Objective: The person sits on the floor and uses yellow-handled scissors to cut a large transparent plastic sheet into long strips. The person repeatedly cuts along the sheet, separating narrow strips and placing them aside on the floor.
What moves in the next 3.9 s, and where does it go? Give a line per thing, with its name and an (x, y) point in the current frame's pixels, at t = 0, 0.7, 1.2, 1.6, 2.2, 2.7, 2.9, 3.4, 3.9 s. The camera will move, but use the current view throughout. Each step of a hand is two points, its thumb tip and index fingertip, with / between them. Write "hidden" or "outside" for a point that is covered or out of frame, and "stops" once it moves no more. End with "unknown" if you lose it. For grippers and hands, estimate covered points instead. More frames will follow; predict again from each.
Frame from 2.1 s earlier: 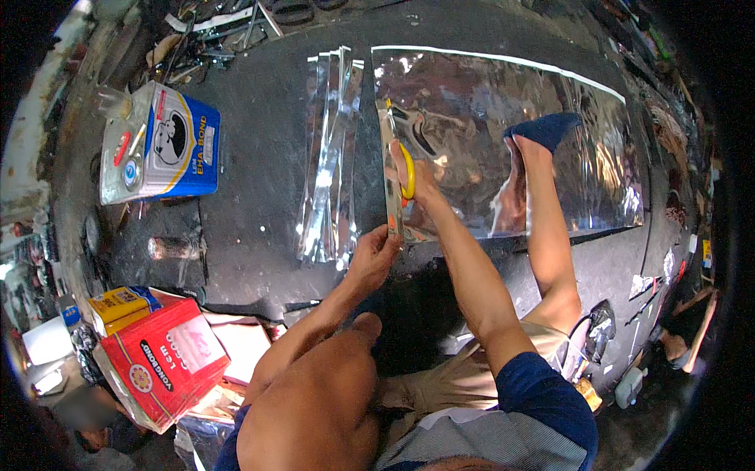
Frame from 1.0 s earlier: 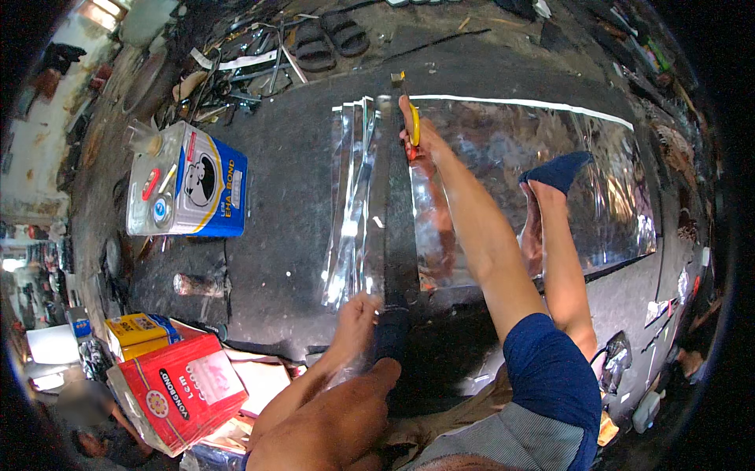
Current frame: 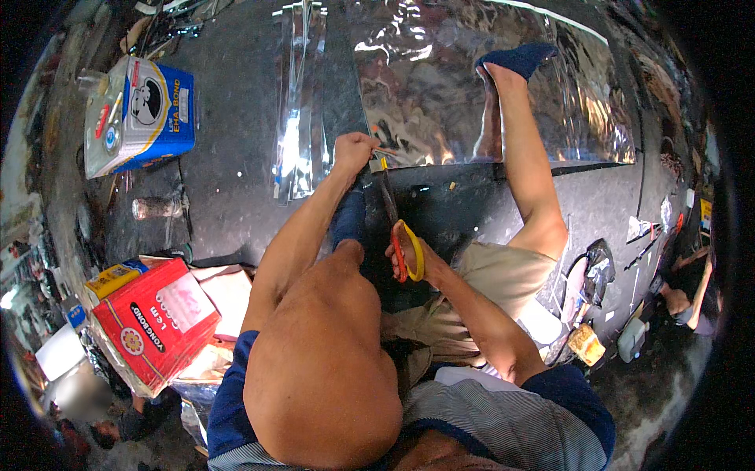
yellow and orange handled scissors: (396, 224) (398, 200) (397, 197) (388, 154) (374, 70) (363, 17) (357, 9) (389, 42) (423, 226)
large shiny plastic sheet: (490, 80) (490, 81) (485, 77) (481, 75) (484, 62) (486, 58) (488, 58) (488, 58) (498, 80)
narrow shiny plastic strip: hidden hidden hidden (372, 130) (365, 94) (354, 71) (347, 74) (323, 78) hidden
left hand: (377, 142)/(375, 147) (384, 162)/(387, 168) (385, 160)/(388, 167) (382, 154)/(386, 165) (381, 156)/(384, 167) (366, 164)/(369, 177) (358, 174)/(362, 184) (339, 159)/(325, 154) (385, 147)/(388, 149)
right hand: (406, 224)/(391, 256) (400, 200)/(395, 233) (392, 198)/(396, 232) (383, 151)/(384, 183) (364, 62)/(370, 79) (352, 1)/(360, 37) outside/(351, 33) (386, 31)/(384, 66) (432, 225)/(415, 258)

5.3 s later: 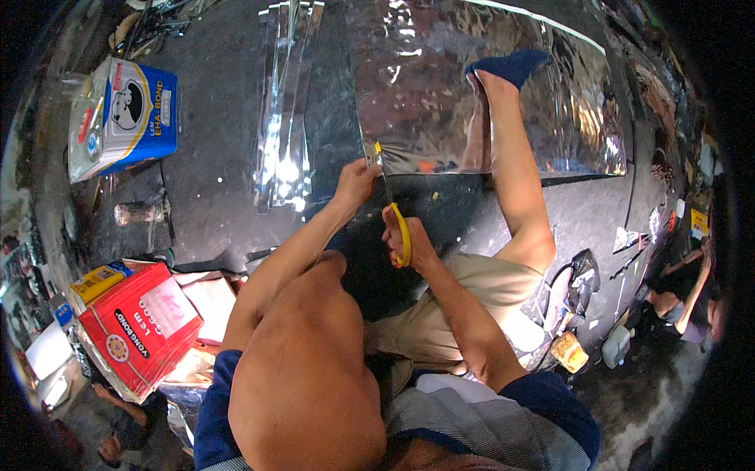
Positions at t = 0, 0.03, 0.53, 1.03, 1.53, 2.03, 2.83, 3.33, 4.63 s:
yellow and orange handled scissors: (393, 208) (393, 208) (384, 149) (374, 70) (366, 5) (415, 68) (404, 224) (407, 207) (396, 152)
large shiny plastic sheet: (486, 87) (486, 88) (483, 79) (486, 68) (495, 74) (495, 74) (495, 88) (494, 89) (490, 82)
narrow shiny plastic strip: hidden hidden (368, 125) (363, 94) (371, 87) (313, 86) stops
left hand: (380, 167)/(381, 173) (380, 168)/(382, 173) (378, 160)/(384, 161) (375, 158)/(377, 169) (374, 196)/(375, 205) (292, 180)/(279, 175) (377, 141)/(380, 143) (395, 154)/(397, 165) (389, 153)/(397, 157)
right hand: (386, 210)/(386, 239) (386, 210)/(386, 239) (377, 145)/(378, 177) (364, 63)/(370, 73) outside/(362, 16) (415, 57)/(407, 94) (410, 223)/(396, 255) (414, 205)/(401, 237) (389, 146)/(385, 175)

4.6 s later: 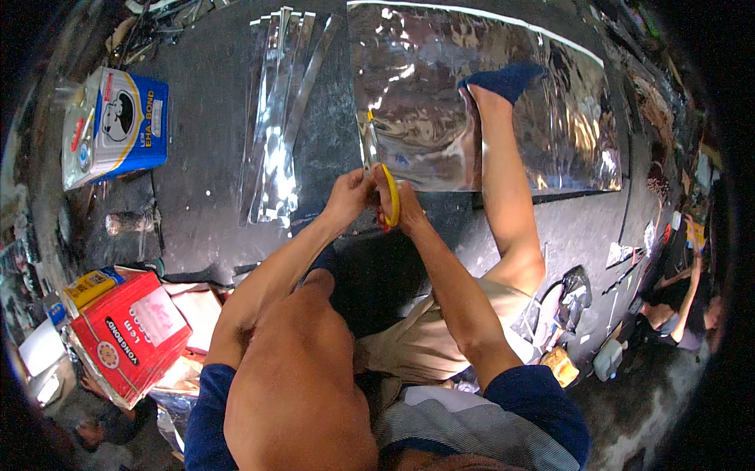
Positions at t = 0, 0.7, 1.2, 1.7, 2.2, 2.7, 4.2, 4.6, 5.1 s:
yellow and orange handled scissors: (383, 173) (372, 63) (366, 27) (368, 18) (398, 121) (445, 222) (370, 287) (345, 278) (347, 258)
large shiny plastic sheet: (484, 100) (487, 93) (489, 92) (506, 97) (506, 97) (506, 97) (435, 117) stops
narrow shiny plastic strip: (367, 144) (362, 100) (354, 86) (317, 95) (309, 78) hidden hidden hidden hidden
left hand: (376, 175)/(385, 179) (372, 182)/(376, 192) (361, 191)/(368, 197) (329, 197)/(329, 206) (326, 135)/(329, 100) (334, 124)/(323, 112) (319, 181)/(315, 191) (321, 182)/(319, 190) (338, 203)/(331, 217)
right hand: (376, 169)/(372, 196) (363, 53)/(364, 82) (358, 11)/(364, 31) (361, 7)/(362, 41) (414, 114)/(380, 148) (465, 218)/(420, 243) (377, 285)/(361, 316) (352, 277)/(341, 307) (340, 266)/(343, 286)

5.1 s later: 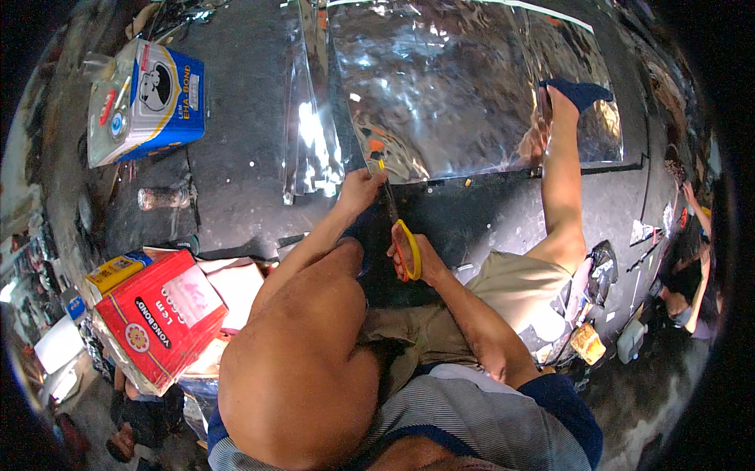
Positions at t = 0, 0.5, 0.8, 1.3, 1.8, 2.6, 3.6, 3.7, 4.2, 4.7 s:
yellow and orange handled scissors: (399, 225) (393, 222) (395, 220) (393, 216) (389, 200) (369, 104) (346, 19) (338, 19) (429, 161) (408, 238)
large shiny plastic sheet: (478, 92) (474, 84) (469, 79) (474, 80) (473, 83) (477, 76) (484, 82) (484, 82) (484, 82) (484, 92)
narrow shiny plastic strip: hidden hidden hidden hidden (368, 158) (356, 121) (335, 91) (315, 98) hidden hidden
left hand: (386, 172)/(379, 187) (376, 175)/(375, 184) (378, 176)/(380, 179) (378, 177)/(378, 185) (377, 178)/(382, 184) (372, 180)/(381, 181) (345, 200)/(353, 202) (325, 203)/(329, 203) (384, 145)/(368, 142) (380, 150)/(377, 159)
right hand: (393, 232)/(393, 254) (394, 226)/(390, 254) (393, 220)/(392, 252) (390, 218)/(388, 251) (387, 199)/(392, 235) (356, 98)/(363, 120) (336, 2)/(342, 41) (326, 2)/(340, 34) (440, 154)/(420, 185) (418, 236)/(401, 270)

